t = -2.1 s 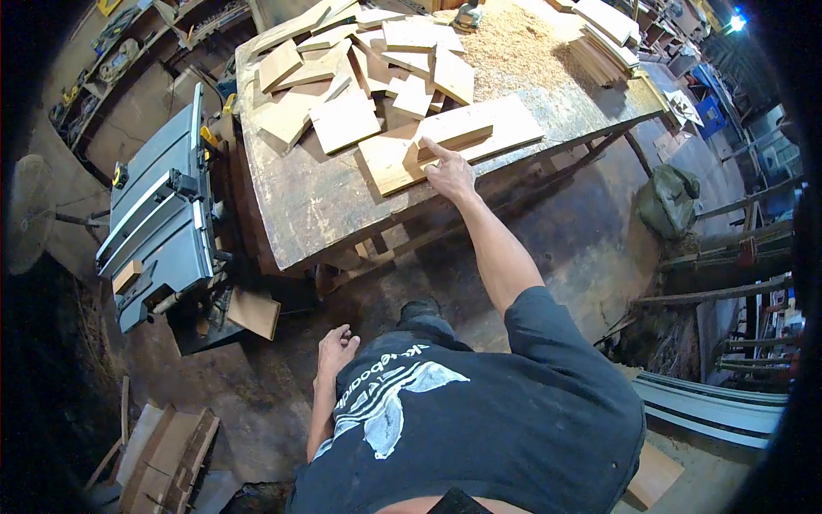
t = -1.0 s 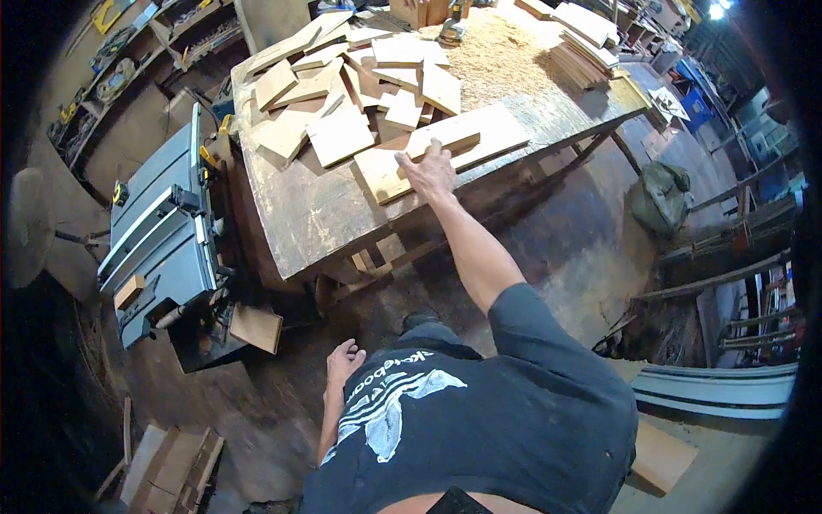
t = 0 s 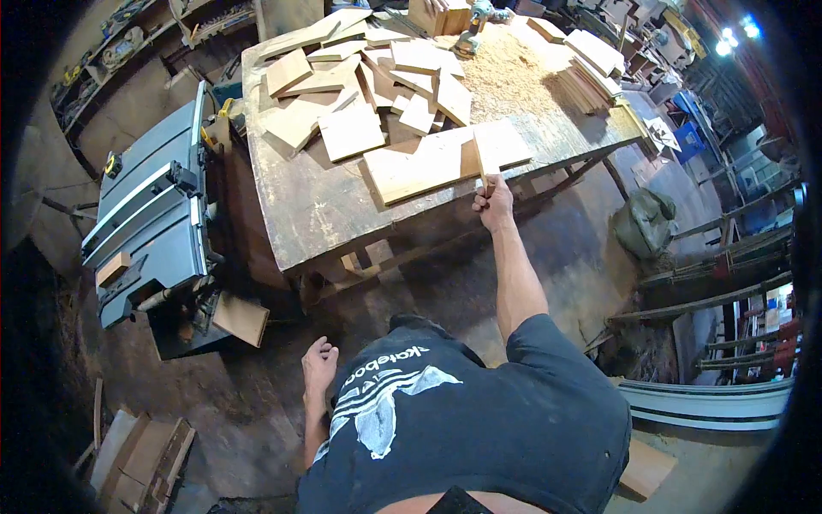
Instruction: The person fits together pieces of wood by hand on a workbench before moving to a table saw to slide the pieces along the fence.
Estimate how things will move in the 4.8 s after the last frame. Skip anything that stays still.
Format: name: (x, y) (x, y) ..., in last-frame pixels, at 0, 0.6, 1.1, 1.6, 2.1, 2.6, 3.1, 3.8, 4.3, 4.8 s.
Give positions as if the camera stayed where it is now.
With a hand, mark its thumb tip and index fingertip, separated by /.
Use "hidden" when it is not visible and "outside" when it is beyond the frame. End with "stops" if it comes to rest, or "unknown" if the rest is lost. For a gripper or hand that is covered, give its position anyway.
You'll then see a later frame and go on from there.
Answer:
narrow wooden strip: (487, 157) (471, 173) (450, 180) (444, 173) stops
left hand: (335, 350)/(323, 338) (344, 357)/(331, 346) (342, 358)/(330, 347) (347, 364)/(336, 354) (343, 365)/(331, 355) (342, 362)/(331, 353) (346, 359)/(332, 349) (347, 360)/(335, 351) (351, 354)/(339, 344) (351, 332)/(344, 313)
right hand: (490, 176)/(487, 182) (466, 198)/(468, 200) (450, 218)/(462, 186) (442, 217)/(454, 173) stops

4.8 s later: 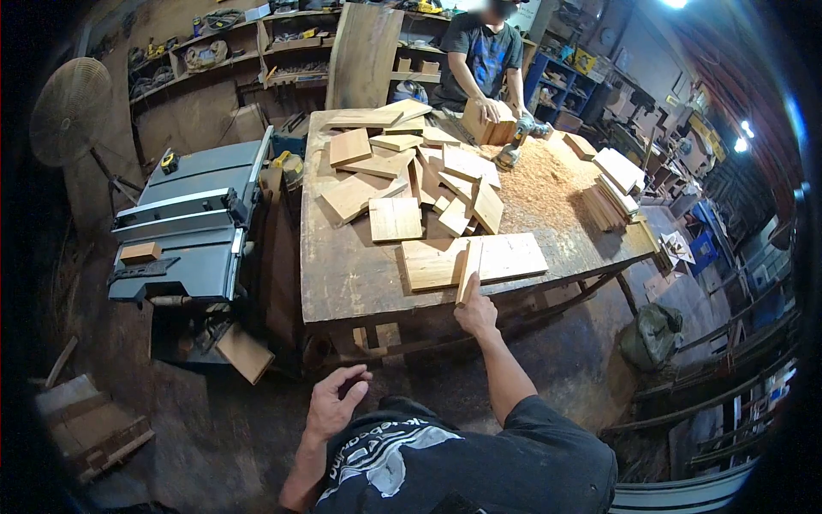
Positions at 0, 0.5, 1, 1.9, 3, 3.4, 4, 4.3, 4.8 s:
narrow wooden strip: (469, 271) (465, 273) (471, 272) (419, 302) (403, 307) (354, 336) (164, 434) (139, 390) (114, 348)
left hand: (363, 385)/(359, 369) (509, 449)/(575, 420) (360, 390)/(355, 373) (390, 321)/(385, 320) (394, 309)/(395, 307) (365, 344)/(359, 334) (159, 423)/(167, 423) (133, 378)/(137, 374) (106, 341)/(114, 339)
right hand: (461, 309)/(478, 273) (460, 308)/(476, 271) (462, 307)/(480, 273) (439, 349)/(437, 303) (417, 362)/(422, 306) (373, 378)/(365, 334) (197, 402)/(196, 381) (160, 357)/(160, 344) (132, 256)/(135, 240)

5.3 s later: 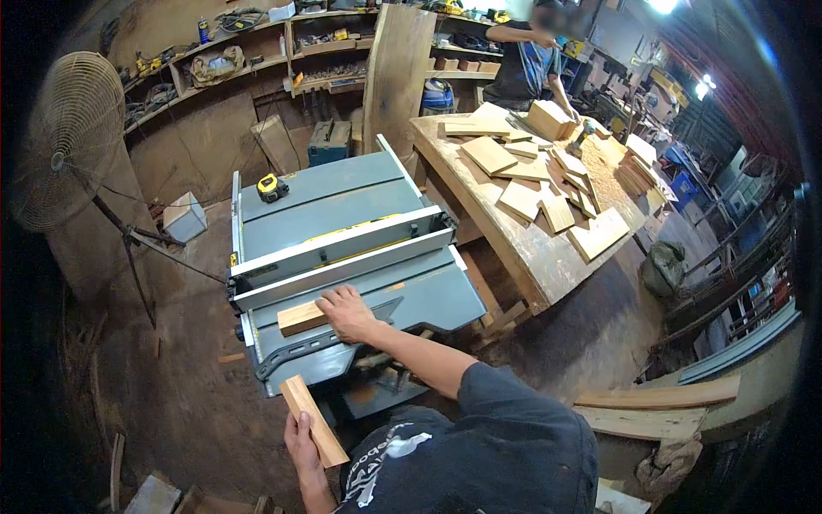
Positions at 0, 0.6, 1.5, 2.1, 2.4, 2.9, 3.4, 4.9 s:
narrow wooden strip: (313, 420) (287, 439) (282, 440) (285, 437) stops
left hand: (301, 412)/(303, 404) (276, 431)/(282, 422) (272, 434)/(282, 429) (280, 430)/(284, 424) stops

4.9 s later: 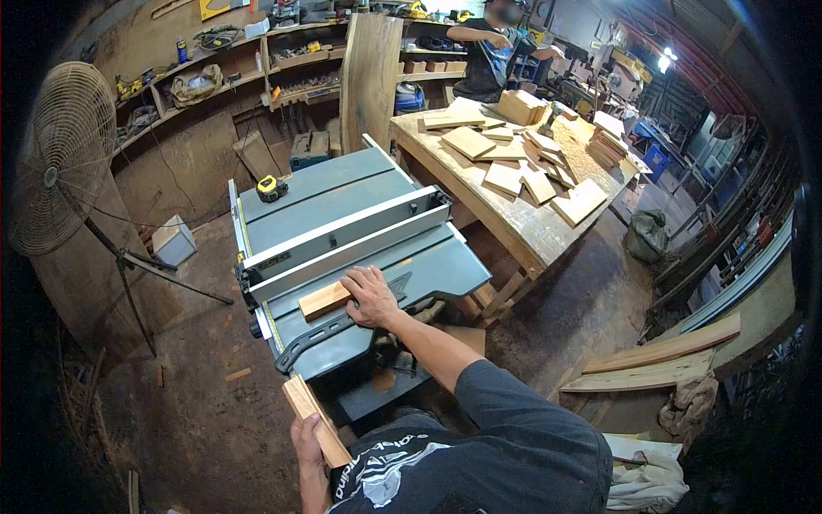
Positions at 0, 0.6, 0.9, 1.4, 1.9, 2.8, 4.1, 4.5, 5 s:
narrow wooden strip: (317, 420) (316, 419) (317, 420) (315, 418) (295, 422) (310, 427) (429, 358) (554, 253) (546, 240)
thick wooden block: (333, 297) (333, 297) (333, 297) (333, 297) (333, 291) (335, 291) (503, 310) (601, 310) (610, 267)
left hand: (312, 415)/(315, 410) (312, 414)/(317, 412) (313, 412)/(318, 410) (302, 418)/(325, 421) (276, 425)/(302, 420) (309, 429)/(319, 424) (440, 362)/(434, 358) (558, 263)/(552, 252) (554, 219)/(537, 211)
right hand: (352, 303)/(345, 278) (352, 303)/(345, 278) (352, 303)/(345, 279) (351, 303)/(343, 281) (354, 301)/(347, 274) (356, 299)/(351, 278) (502, 333)/(513, 321) (598, 323)/(605, 319) (608, 281)/(614, 277)

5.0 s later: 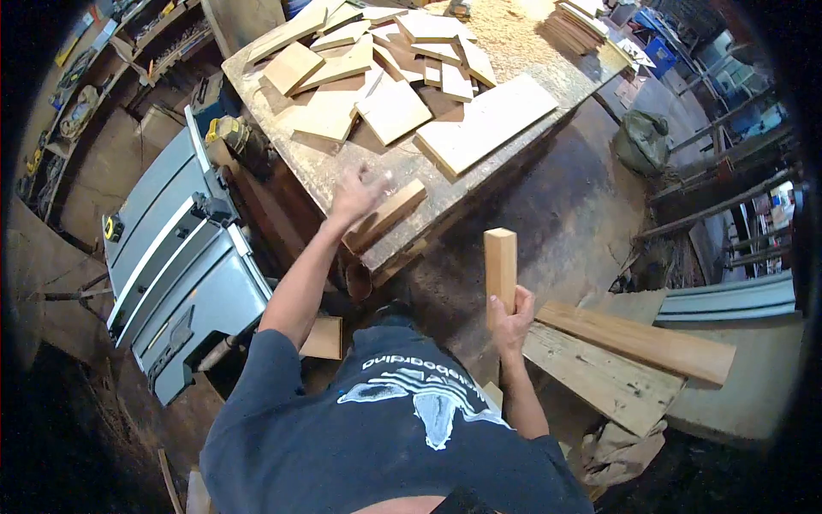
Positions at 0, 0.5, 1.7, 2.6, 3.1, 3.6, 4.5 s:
thick wooden block: (501, 276) (512, 130) (519, 108) stops
square wooden board: (393, 111) (397, 110) (380, 196) stops
left hand: (392, 183)/(369, 167) (387, 120)/(381, 125) (366, 221)/(355, 201) (369, 231)/(361, 207) (370, 231)/(358, 211) (392, 254)/(336, 247) (372, 230)/(351, 211)
right hand: (494, 298)/(512, 288) (513, 148)/(527, 139) (421, 185)/(409, 174) (431, 221)/(422, 187) (425, 246)/(413, 211) (434, 222)/(418, 184) (431, 223)/(418, 197)

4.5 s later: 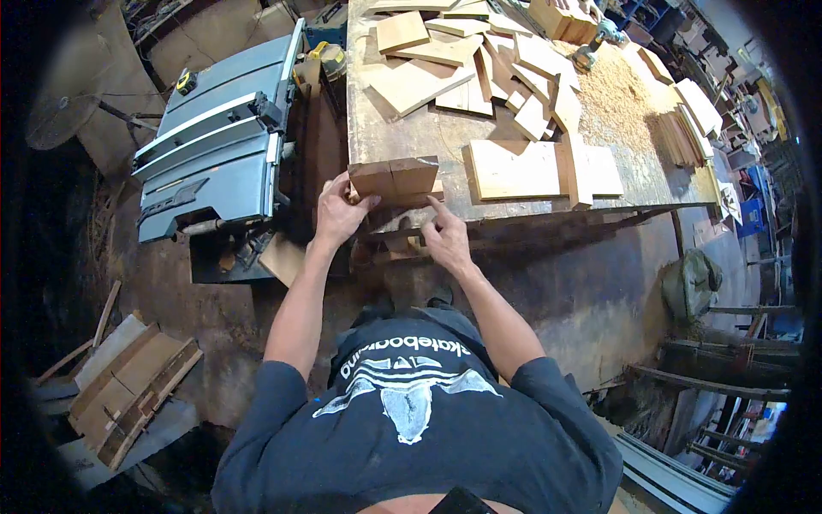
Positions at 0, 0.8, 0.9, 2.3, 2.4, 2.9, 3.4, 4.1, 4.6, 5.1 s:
square wooden board: (393, 179) (379, 154) (380, 155) (401, 144) (398, 147) (394, 147) (393, 151) (392, 158) (386, 160) (392, 163)
left hand: (372, 200)/(364, 173) (363, 179)/(362, 163) (364, 178)/(363, 161) (380, 169)/(381, 154) (379, 169)/(379, 154) (375, 171)/(375, 155) (375, 174)/(374, 157) (373, 180)/(375, 163) stops
right hand: (427, 224)/(432, 197) (412, 218)/(430, 176) (414, 215)/(432, 173) (452, 191)/(475, 154) (439, 201)/(459, 168) (409, 208)/(409, 174) (404, 219)/(422, 187) (410, 222)/(428, 185) (419, 222)/(435, 182) (420, 227)/(436, 184)

